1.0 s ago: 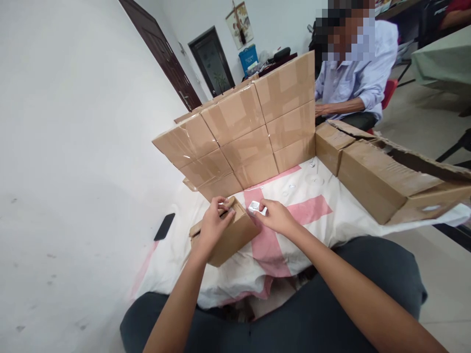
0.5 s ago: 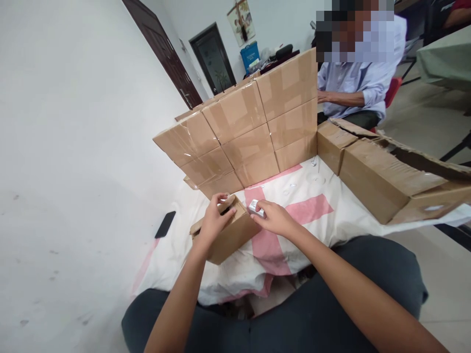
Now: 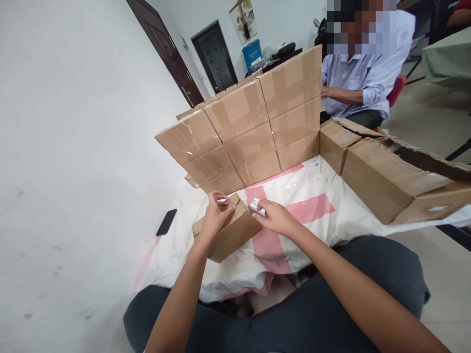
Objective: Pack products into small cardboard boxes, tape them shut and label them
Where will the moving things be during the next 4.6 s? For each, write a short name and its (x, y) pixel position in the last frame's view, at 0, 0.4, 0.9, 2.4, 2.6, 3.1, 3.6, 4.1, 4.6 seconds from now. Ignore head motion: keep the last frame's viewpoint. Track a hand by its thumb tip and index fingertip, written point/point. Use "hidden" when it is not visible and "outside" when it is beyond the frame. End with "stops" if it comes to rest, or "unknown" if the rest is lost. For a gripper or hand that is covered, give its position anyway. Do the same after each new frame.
small taped cardboard box: (230, 231) (229, 232) (231, 232) (227, 231) (227, 231) (222, 234) (220, 254) (196, 258) (197, 249)
white label sheet: hidden hidden hidden hidden hidden (195, 214) (195, 214) (189, 219) (177, 192)
left hand: (235, 206)/(223, 196) (233, 204)/(222, 196) (231, 201)/(224, 197) (233, 198)/(232, 204) (232, 197)/(231, 206) (234, 207)/(232, 213) (241, 231)/(238, 230) (215, 244)/(216, 241) (214, 229)/(217, 229)
right hand: (256, 215)/(260, 214) (256, 215)/(259, 214) (256, 215)/(260, 214) (283, 191)/(283, 192) (271, 203)/(274, 201) (267, 212)/(268, 207) (262, 212)/(264, 206) (243, 221)/(235, 218) (248, 184)/(251, 184)

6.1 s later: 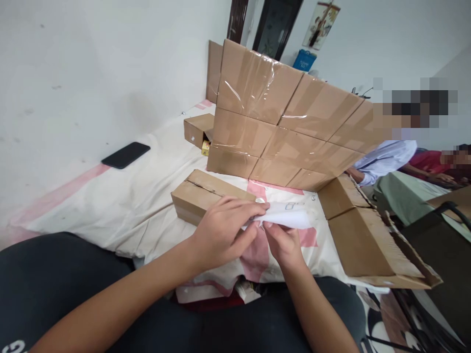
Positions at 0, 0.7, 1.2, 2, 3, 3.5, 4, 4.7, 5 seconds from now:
small taped cardboard box: (210, 200) (210, 200) (210, 200) (210, 200) (210, 200) (210, 200) (210, 200) (223, 200) (222, 200)
white label sheet: (283, 215) (277, 204) (290, 197) (295, 208) (292, 204) stops
small sticker label: hidden hidden (247, 198) (235, 188) (266, 241) (254, 231) (243, 229) hidden hidden
left hand: (255, 222)/(267, 215) (255, 213)/(254, 212) (241, 197)/(242, 200) (231, 186)/(232, 193) (258, 243)/(261, 241) (245, 233)/(250, 227) unknown
right hand: (264, 221)/(258, 214) (268, 217)/(269, 207) (298, 204)/(299, 200) (277, 199)/(281, 193) (267, 245)/(269, 245) (256, 232)/(254, 235) (247, 231)/(241, 232) (243, 231)/(241, 234) (243, 230)/(243, 232)

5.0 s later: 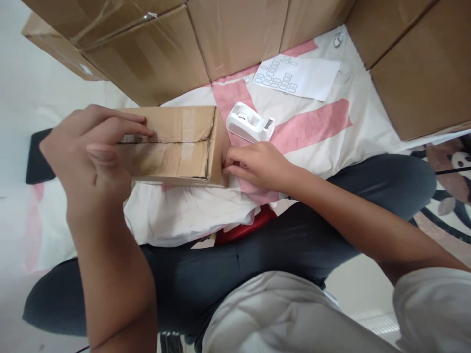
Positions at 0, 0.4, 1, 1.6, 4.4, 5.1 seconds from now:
small taped cardboard box: (162, 146) (163, 145) (164, 145) (164, 146) hidden (173, 150)
left hand: (90, 143)/(154, 135) (85, 142)/(155, 135) (92, 137)/(156, 135) (103, 141)/(156, 137) unknown
right hand: (227, 167)/(230, 169) (228, 168)/(229, 153) (231, 169)/(231, 173) (229, 167)/(230, 169) (225, 183)/(237, 157) (227, 169)/(234, 159)

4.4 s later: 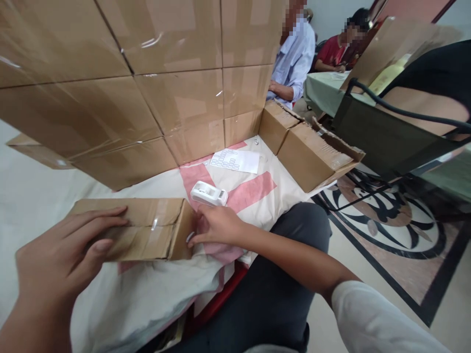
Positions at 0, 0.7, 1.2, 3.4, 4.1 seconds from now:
small taped cardboard box: hidden (137, 229) (135, 231) (323, 165) (285, 131)
cardboard box with torn flaps: (319, 157) (319, 157) (319, 157) (285, 128) hidden
right hand: (187, 249)/(198, 222) (189, 235)/(195, 224) (186, 266)/(182, 203) (316, 187)/(348, 172) (277, 143)/(310, 136)

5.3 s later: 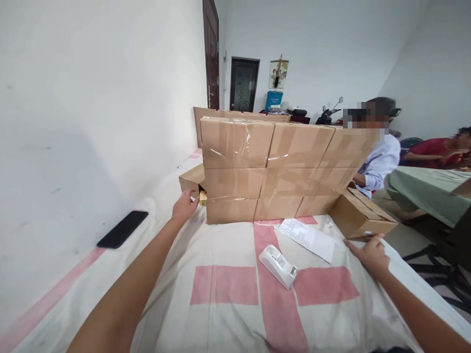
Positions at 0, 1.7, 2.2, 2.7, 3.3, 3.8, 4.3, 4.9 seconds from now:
small cardboard box with notched flaps: (193, 181) hidden (225, 305) (228, 309) (260, 303) (270, 316) (280, 332) (259, 316)
yellow snack box: (202, 197) (202, 197) (202, 197) (202, 197) (202, 197) (202, 203) (202, 213) outside
right hand: (347, 239)/(379, 232) (308, 263)/(300, 260) (287, 334)/(281, 318) outside/(270, 319) outside/(335, 316) (353, 351)/(331, 315) (337, 336)/(338, 318) (326, 304)/(335, 296)

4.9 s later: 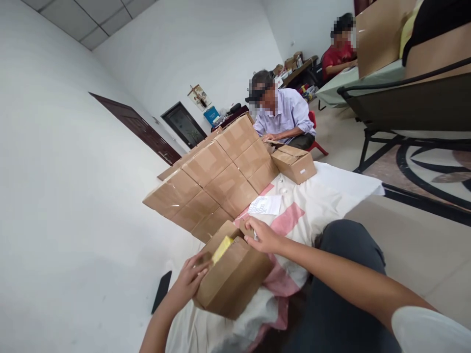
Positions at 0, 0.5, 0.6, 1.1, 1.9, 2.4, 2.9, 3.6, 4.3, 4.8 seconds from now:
white tape dispenser: (257, 235) (257, 235) (257, 235) (257, 235) (257, 235) (256, 236) (259, 235) (245, 236) stops
small cardboard box with notched flaps: (232, 272) (231, 274) (231, 274) (233, 275) (225, 275) (218, 279) stops
strip of clear tape: hidden hidden hidden hidden hidden hidden (266, 237) (259, 232) (205, 257) (206, 258)
left hand: (203, 269)/(210, 264) (210, 277)/(209, 268) (207, 278)/(198, 265) (216, 294)/(211, 271) (214, 279)/(212, 262) (267, 235)/(251, 225) (264, 234)/(246, 226) (253, 237)/(258, 231) (195, 265)/(198, 269) (199, 263)/(200, 263)
right hand: (246, 239)/(247, 232) (239, 251)/(230, 237) (241, 251)/(230, 228) (256, 225)/(260, 231) (251, 232)/(255, 232) unknown

